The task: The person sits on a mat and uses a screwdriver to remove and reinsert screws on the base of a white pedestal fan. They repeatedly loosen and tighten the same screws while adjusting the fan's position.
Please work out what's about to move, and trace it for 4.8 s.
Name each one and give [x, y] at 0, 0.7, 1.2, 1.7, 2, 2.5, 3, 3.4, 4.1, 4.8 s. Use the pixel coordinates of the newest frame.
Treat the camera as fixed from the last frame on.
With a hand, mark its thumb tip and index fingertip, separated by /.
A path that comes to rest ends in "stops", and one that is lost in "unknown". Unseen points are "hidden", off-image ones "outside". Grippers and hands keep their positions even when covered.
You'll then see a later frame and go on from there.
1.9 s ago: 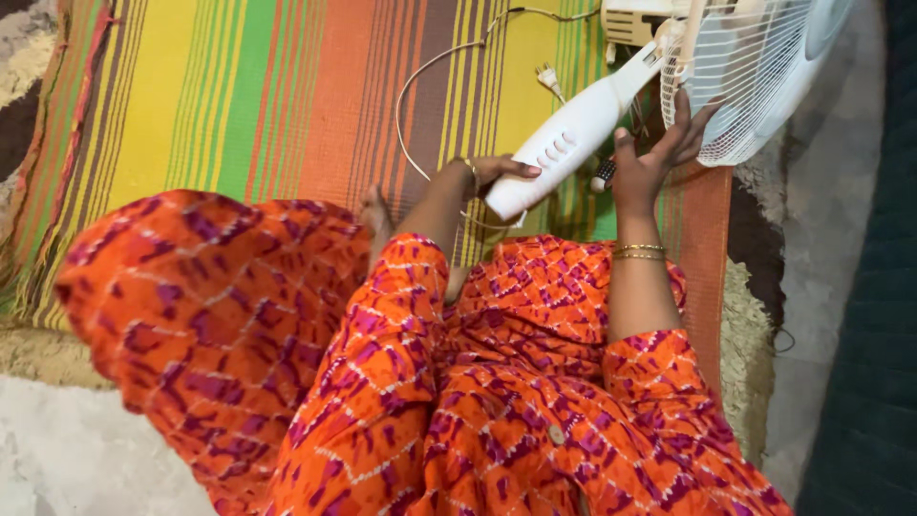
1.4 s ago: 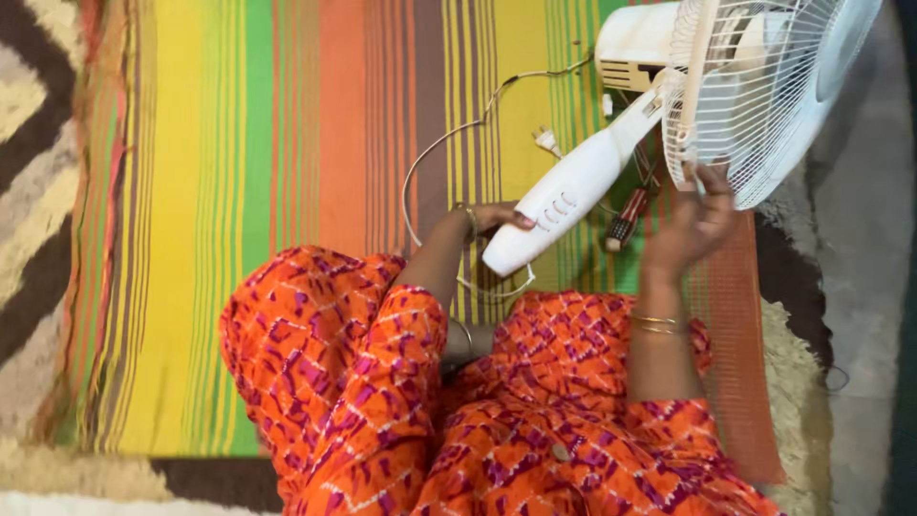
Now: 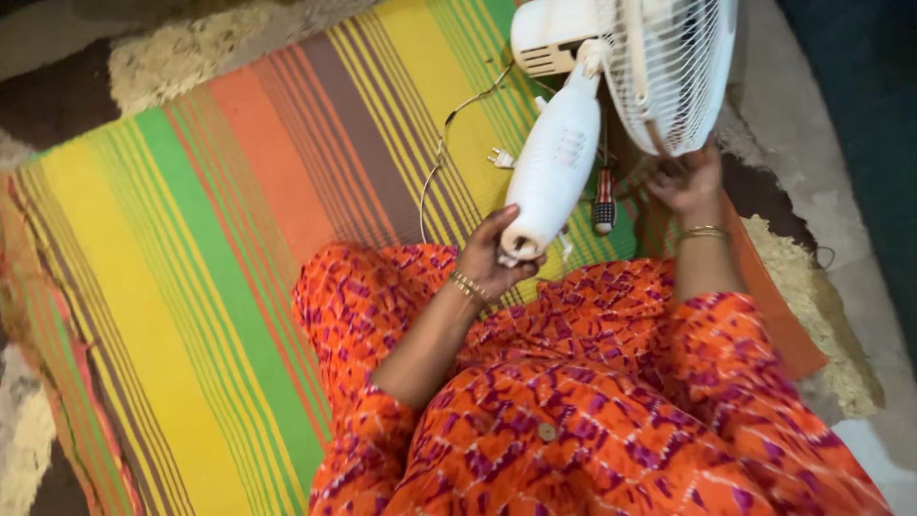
white pedestal fan: [609, 72] [519, 51] [470, 71] [467, 88] [467, 100] [477, 114] [477, 120] [473, 122] [463, 118] [463, 122]
left hand: [511, 205]/[538, 207] [401, 232]/[473, 210] [430, 215]/[485, 208] [475, 194]/[494, 201] [474, 189]/[498, 194] [455, 184]/[485, 187] [457, 196]/[476, 203] [499, 206]/[455, 189] [530, 229]/[477, 210] [526, 229]/[497, 208]
right hand: [712, 134]/[676, 125] [659, 10]/[658, 5] unknown

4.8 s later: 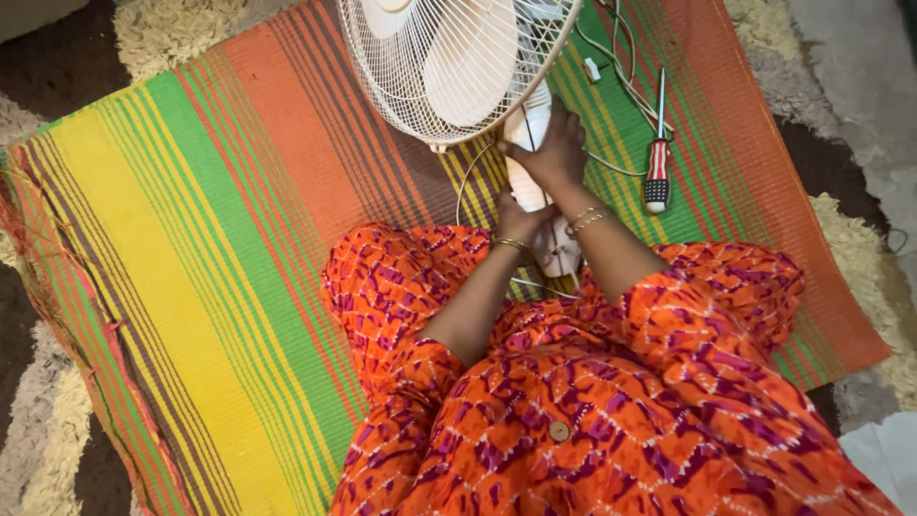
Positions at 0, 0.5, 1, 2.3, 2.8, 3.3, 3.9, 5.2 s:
white pedestal fan: [499, 89] [507, 103] [512, 109] [502, 91] [500, 87] [499, 88] [503, 79] [518, 84]
flag-pattern screwdriver: [659, 151] [659, 151] [659, 151] [659, 151] [659, 151] [694, 119] [674, 93] [665, 81]
left hand: [560, 206]/[530, 182] [555, 225]/[525, 198] [560, 233]/[530, 204] [572, 196]/[495, 149] [566, 189]/[487, 147] [570, 187]/[500, 136] [570, 188]/[504, 135] [588, 199]/[523, 147]
right hand: [504, 145]/[557, 91] [549, 153]/[543, 151] [557, 159]/[544, 158] [522, 159]/[559, 136] [605, 165]/[643, 139] [692, 164]/[692, 166] [699, 125]/[701, 101] [702, 61]/[703, 85]

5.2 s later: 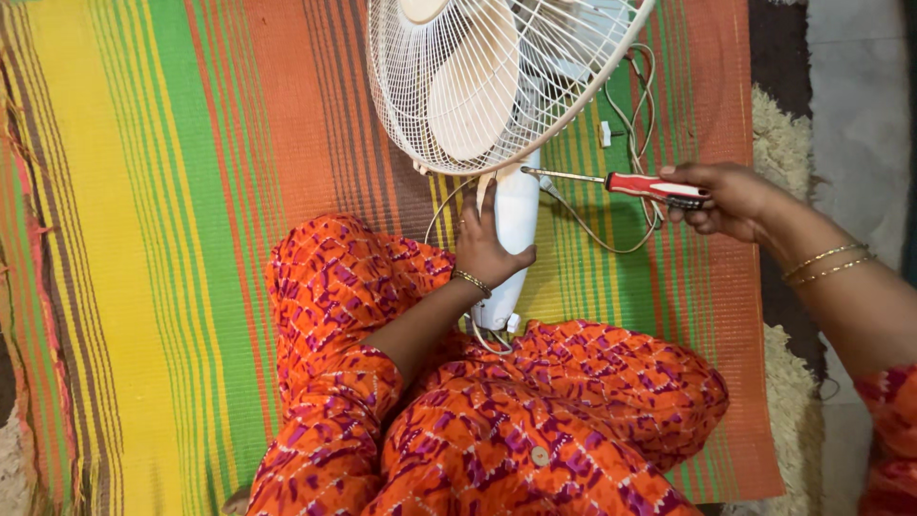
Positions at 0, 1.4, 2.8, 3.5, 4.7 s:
white pedestal fan: [502, 120] [504, 122] [497, 105] [498, 142] [509, 150]
flag-pattern screwdriver: [625, 183] [618, 176] [644, 219] [590, 142] [586, 218]
left hand: [531, 252]/[487, 183] [530, 255]/[482, 185] [523, 215]/[479, 168] [505, 240]/[493, 192] [509, 253]/[493, 201]
right hand: [668, 169]/[662, 190] [662, 198]/[652, 168] [618, 231]/[628, 229] [568, 161]/[577, 137] [624, 269]/[625, 233]

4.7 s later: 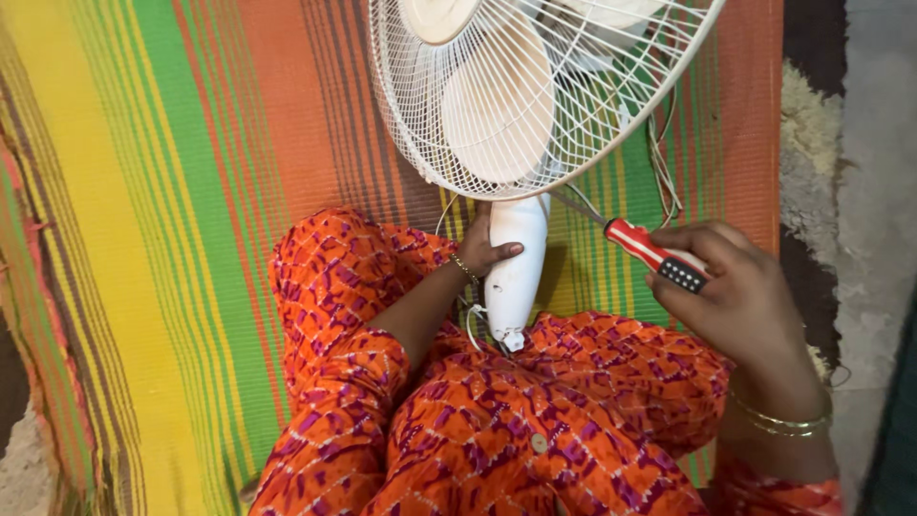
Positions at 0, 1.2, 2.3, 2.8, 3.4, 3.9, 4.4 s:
white pedestal fan: [521, 138] [520, 139] [495, 110] [498, 107] [499, 105] [497, 102] [497, 96]
flag-pattern screwdriver: [625, 235] [559, 202] [551, 168] [554, 171] [537, 176] [556, 170] [559, 166]
left hand: [522, 248]/[504, 191] [528, 237]/[505, 183] [527, 206]/[475, 153] [527, 205]/[477, 153] [526, 204]/[477, 152] [525, 199]/[475, 145] [525, 196]/[475, 140]
right hand: [656, 279]/[658, 241] [585, 214]/[574, 197] [565, 158]/[581, 188] [605, 175]/[577, 150] [552, 196]/[572, 183] [581, 194]/[573, 157] [596, 186]/[588, 156]

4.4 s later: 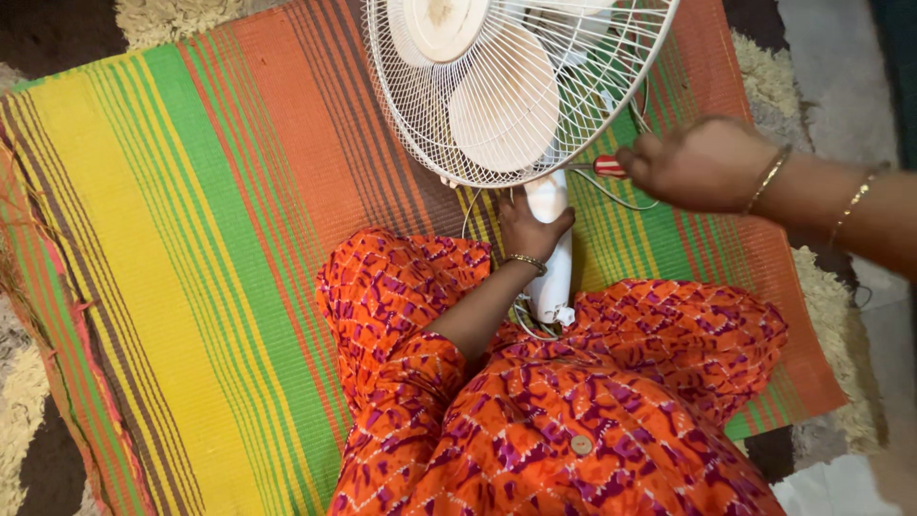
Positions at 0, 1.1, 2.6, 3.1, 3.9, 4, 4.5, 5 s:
white pedestal fan: [524, 132] [523, 136] [527, 133] [535, 141] [527, 135] [527, 134] [529, 143] [529, 152]
flag-pattern screwdriver: [609, 166] [604, 166] [591, 175] [610, 181] [603, 169] [609, 168] [596, 167] [596, 176]
left hand: [572, 214]/[511, 177] [569, 213]/[502, 177] [570, 187]/[519, 167] [576, 195]/[533, 182] [568, 190]/[520, 171] [567, 189]/[520, 169] [570, 197]/[537, 175] [558, 214]/[551, 201]
right hand: [651, 174]/[634, 150] [625, 156]/[652, 117] [636, 196]/[607, 177] [605, 183]/[659, 203] [603, 169]/[636, 181] [602, 163]/[633, 182] [599, 174]/[640, 131] [627, 220]/[652, 223]

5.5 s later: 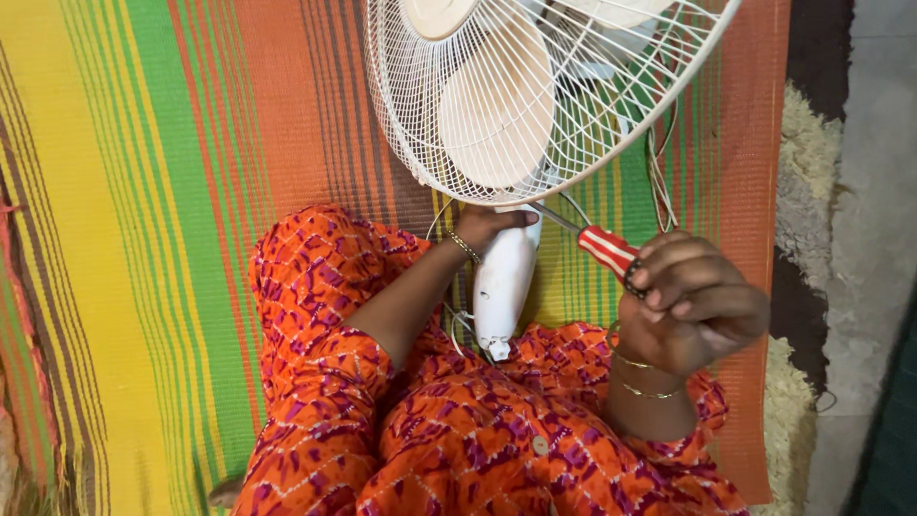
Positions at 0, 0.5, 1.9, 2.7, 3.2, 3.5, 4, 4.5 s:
white pedestal fan: [519, 143] [525, 144] [534, 121] [532, 130] [524, 127] [524, 131] [524, 122] [534, 137]
flag-pattern screwdriver: [599, 244] [571, 221] [599, 200] [596, 183] [582, 191] [585, 188] [574, 177] [589, 200]
left hand: [532, 222]/[531, 201] [537, 225]/[536, 205] [555, 201]/[533, 174] [551, 207]/[538, 176] [544, 197]/[524, 172] [544, 205]/[529, 177] [547, 189]/[516, 155] [552, 209]/[535, 182]
right hand: [665, 293]/[684, 305] [610, 255]/[627, 270] [660, 221]/[606, 187] [644, 200]/[626, 171] [600, 180]/[649, 158] [589, 198]/[639, 210] [588, 166]/[619, 141] [589, 206]/[619, 207]

